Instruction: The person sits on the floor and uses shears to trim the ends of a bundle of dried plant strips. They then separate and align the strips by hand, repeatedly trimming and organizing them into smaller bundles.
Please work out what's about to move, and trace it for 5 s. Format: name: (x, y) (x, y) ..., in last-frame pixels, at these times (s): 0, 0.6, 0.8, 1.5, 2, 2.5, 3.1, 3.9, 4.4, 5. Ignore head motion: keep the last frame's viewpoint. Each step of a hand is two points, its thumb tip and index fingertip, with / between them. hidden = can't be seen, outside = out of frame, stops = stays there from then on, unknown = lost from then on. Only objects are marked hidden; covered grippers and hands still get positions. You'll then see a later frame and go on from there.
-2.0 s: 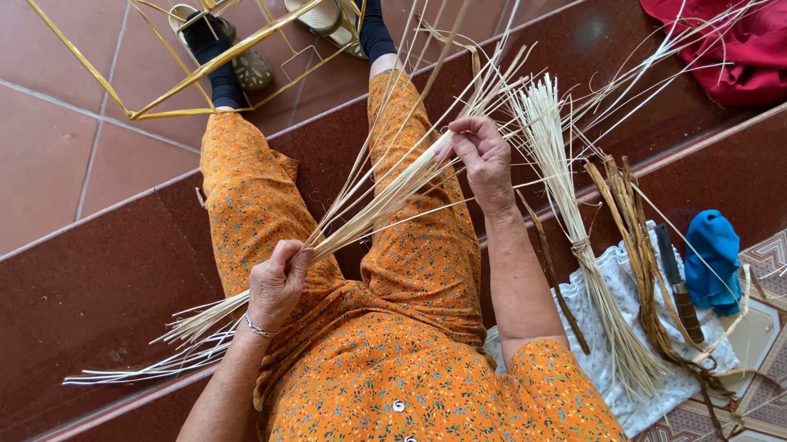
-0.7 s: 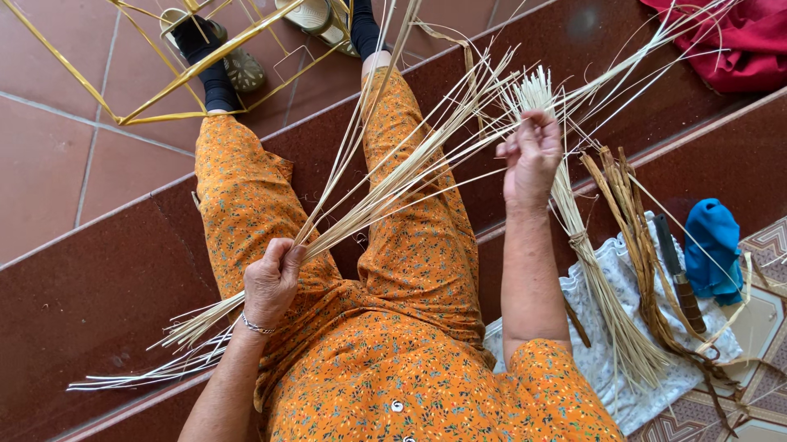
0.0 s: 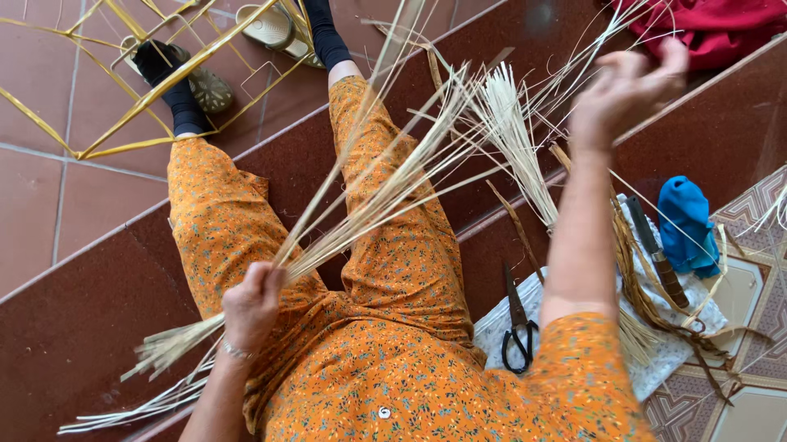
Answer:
loose bundle of pale dried plant strips: (344, 231) (335, 218) (330, 217) (331, 221) (355, 200) (354, 197) (355, 199) (349, 156) (314, 162) (348, 167)
left hand: (287, 269)/(281, 275) (281, 265)/(280, 263) (282, 267)/(280, 265) (295, 275)/(287, 267) (298, 274)/(282, 258) (302, 224)/(305, 227) (281, 293)/(270, 268) (274, 278)/(278, 278) (268, 266)/(274, 269) (283, 276)/(292, 278)
right hand: (614, 68)/(604, 66) (512, 154)/(512, 154) (447, 175)/(446, 176) (343, 220)/(340, 182) (346, 206)/(341, 199) (334, 217)/(330, 212) (349, 197)/(353, 191) (339, 191)/(334, 174) (359, 213)/(361, 233) (340, 210)/(329, 202)

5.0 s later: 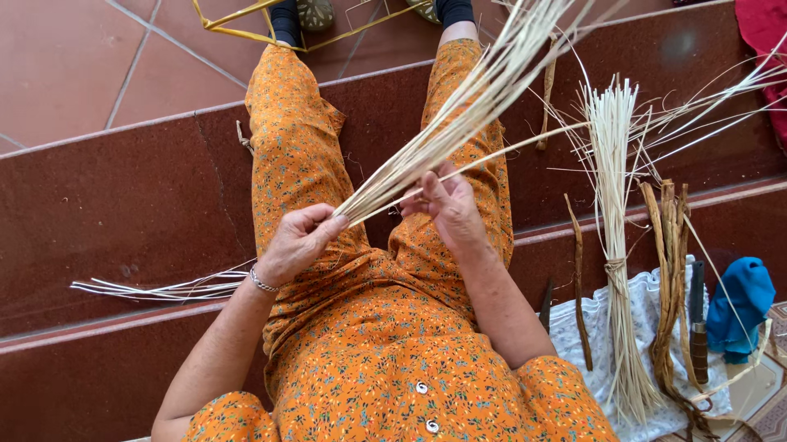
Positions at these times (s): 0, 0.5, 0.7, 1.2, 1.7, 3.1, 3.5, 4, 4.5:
loose bundle of pale dried plant strips: (443, 135) (422, 128) (419, 124) (430, 125) (422, 114) (429, 117) (408, 115) (411, 119) (418, 115)
left hand: (340, 220)/(345, 225) (317, 202)/(324, 208) (322, 205)/(327, 207) (327, 210)/(330, 219) (327, 206)/(328, 219) (335, 215)/(334, 222) (331, 210)/(337, 219) (342, 224)/(337, 219) (338, 221)/(337, 216)
right hand: (430, 176)/(416, 163) (421, 175)/(420, 176) (423, 176)/(421, 163) (412, 206)/(414, 181) (415, 186)/(411, 190) (420, 175)/(420, 172) (428, 183)/(424, 169) stops

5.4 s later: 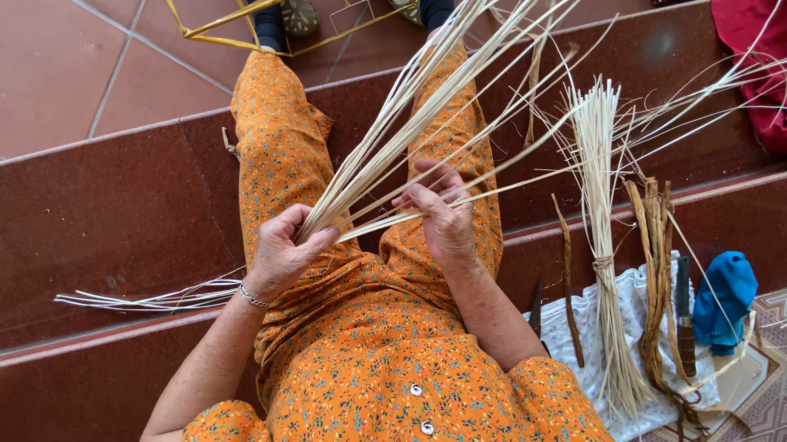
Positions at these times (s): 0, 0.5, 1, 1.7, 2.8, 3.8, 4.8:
loose bundle of pale dried plant strips: (412, 133) (384, 116) (419, 140) (431, 149) (444, 142) (408, 170) (401, 154)
left hand: (334, 233)/(327, 225) (325, 222)/(325, 220) (324, 237)/(327, 233) (295, 252)/(300, 247) (362, 196)/(363, 188) (368, 196)/(362, 193) (356, 187)/(356, 183)
right hand: (417, 188)/(419, 169) (411, 187)/(415, 166) (432, 157)/(419, 128) (455, 126)/(426, 100) (476, 135)/(471, 118) (441, 187)/(440, 183) (570, 176)/(529, 196)

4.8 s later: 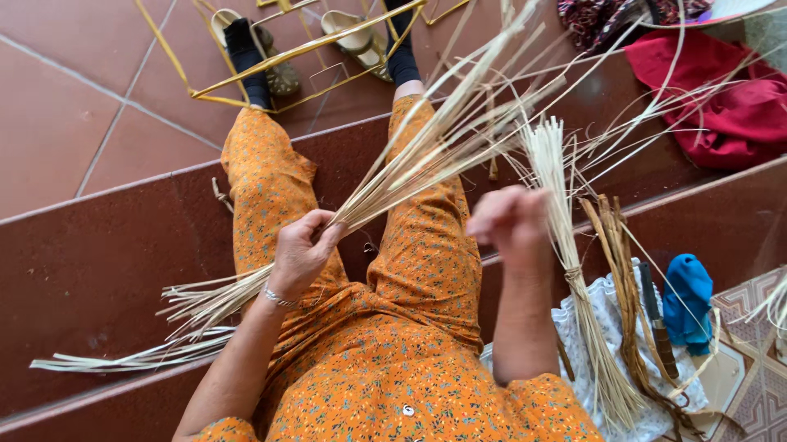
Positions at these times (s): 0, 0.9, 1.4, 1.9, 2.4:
loose bundle of pale dried plant strips: (381, 194) (404, 198) (396, 193) (396, 186) (390, 198)
left hand: (342, 226)/(342, 223) (345, 222)/(347, 225) (349, 222)/(353, 226) (345, 230)/(343, 230) (329, 235)/(334, 244)
right hand: (524, 199)/(494, 220) (397, 207)/(400, 201) (400, 207)/(403, 200) (439, 186)/(440, 165) (536, 158)/(527, 148)

